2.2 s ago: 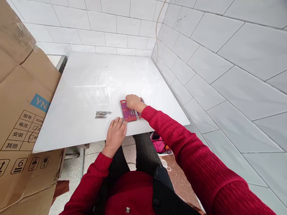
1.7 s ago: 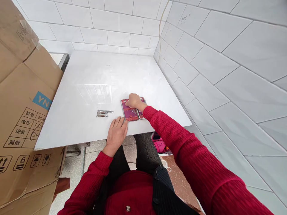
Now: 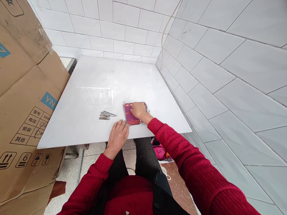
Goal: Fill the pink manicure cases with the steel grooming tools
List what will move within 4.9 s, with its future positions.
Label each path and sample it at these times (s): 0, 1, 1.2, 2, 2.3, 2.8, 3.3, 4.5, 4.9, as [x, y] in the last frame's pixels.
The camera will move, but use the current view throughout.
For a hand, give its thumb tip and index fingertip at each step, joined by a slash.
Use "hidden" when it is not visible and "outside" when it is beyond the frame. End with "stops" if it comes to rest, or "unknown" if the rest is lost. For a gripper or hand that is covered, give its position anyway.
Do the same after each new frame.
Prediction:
long steel cuticle pusher: hidden hidden hidden hidden hidden [130, 105] [105, 108] [111, 109] [111, 109]

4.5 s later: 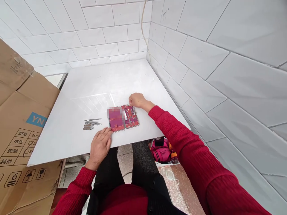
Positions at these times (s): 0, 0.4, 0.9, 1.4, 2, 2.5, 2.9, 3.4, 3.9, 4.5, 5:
steel cuticle nipper: [132, 111] [132, 111] [133, 109] [132, 99] [135, 102] [138, 104] stops
steel nail clipper: [126, 115] [126, 115] [126, 115] [126, 115] [126, 115] [126, 116] [142, 113] hidden hidden hidden [141, 110]
flat steel nail tool: hidden hidden hidden hidden hidden hidden hidden hidden [131, 110] [126, 107] [131, 96]
left hand: [109, 137]/[114, 130] [109, 137]/[114, 131] [109, 137]/[114, 131] [110, 137]/[114, 131] [110, 137]/[114, 131] [109, 137]/[114, 131] [110, 137]/[114, 131] [110, 137]/[114, 131] [110, 137]/[115, 132] [115, 134]/[117, 130] [113, 133]/[118, 130]
right hand: [132, 105]/[131, 105] [143, 103]/[140, 103] [132, 105]/[134, 104] [137, 94]/[137, 95] [132, 105]/[135, 108] [126, 121]/[130, 121] [144, 117]/[146, 118] [135, 111]/[136, 112] [132, 107]/[131, 108] [127, 108]/[128, 109] [135, 98]/[133, 99]

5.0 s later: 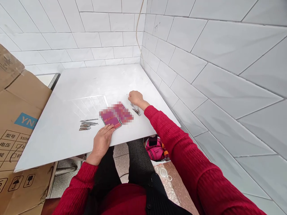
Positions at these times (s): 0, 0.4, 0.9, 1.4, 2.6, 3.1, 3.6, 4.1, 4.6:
small steel scissors: hidden hidden hidden [129, 121] [139, 120] stops
flat steel nail tool: [128, 97] [133, 101] [140, 107] stops
steel tweezers: hidden hidden hidden hidden [123, 110] [121, 108] [133, 102] [136, 106] [138, 108]
right hand: [131, 99]/[130, 100] [139, 105]/[138, 105] [128, 118]/[127, 117] [132, 123]/[132, 121] [125, 111]/[124, 110] [120, 109]/[121, 109] [133, 101]/[134, 102] [137, 107]/[136, 108] [123, 125]/[122, 126]

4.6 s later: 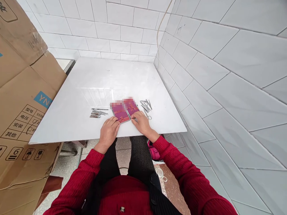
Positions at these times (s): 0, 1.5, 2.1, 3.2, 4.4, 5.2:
right hand: [132, 119]/[131, 120] [133, 123]/[129, 124] [133, 123]/[129, 124] [105, 113]/[105, 116] [107, 113]/[106, 115] [108, 111]/[106, 112]

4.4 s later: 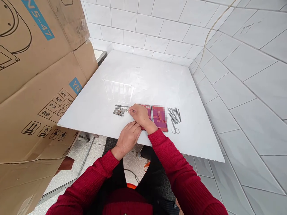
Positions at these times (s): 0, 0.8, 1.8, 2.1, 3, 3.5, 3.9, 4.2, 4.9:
left hand: [141, 130]/[142, 130] [141, 131]/[143, 130] [122, 123]/[126, 119] stops
right hand: [131, 111]/[129, 113] [132, 109]/[129, 109] [129, 111]/[129, 114] [126, 111]/[127, 115] [128, 109]/[129, 113] [128, 108]/[129, 111] [129, 108]/[129, 111] [126, 106]/[127, 109] [125, 106]/[124, 109]

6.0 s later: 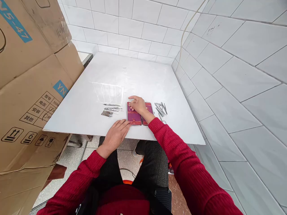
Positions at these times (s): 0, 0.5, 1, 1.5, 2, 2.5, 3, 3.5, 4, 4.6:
small thin steel tool: [130, 102] [129, 104] [129, 105] [129, 107] [129, 108] [129, 108] hidden hidden hidden hidden
left hand: [128, 130]/[133, 125] [127, 130]/[133, 125] [127, 129]/[132, 125] [127, 129]/[132, 125] [129, 128]/[132, 123] [130, 127]/[132, 123] stops
right hand: [130, 105]/[128, 100] [129, 105]/[127, 99] [131, 104]/[127, 103] [131, 104]/[127, 104] [131, 105]/[127, 105] [131, 105]/[127, 105] [120, 105]/[118, 109] [119, 107]/[118, 111] [119, 106]/[119, 110] [120, 105]/[120, 107]

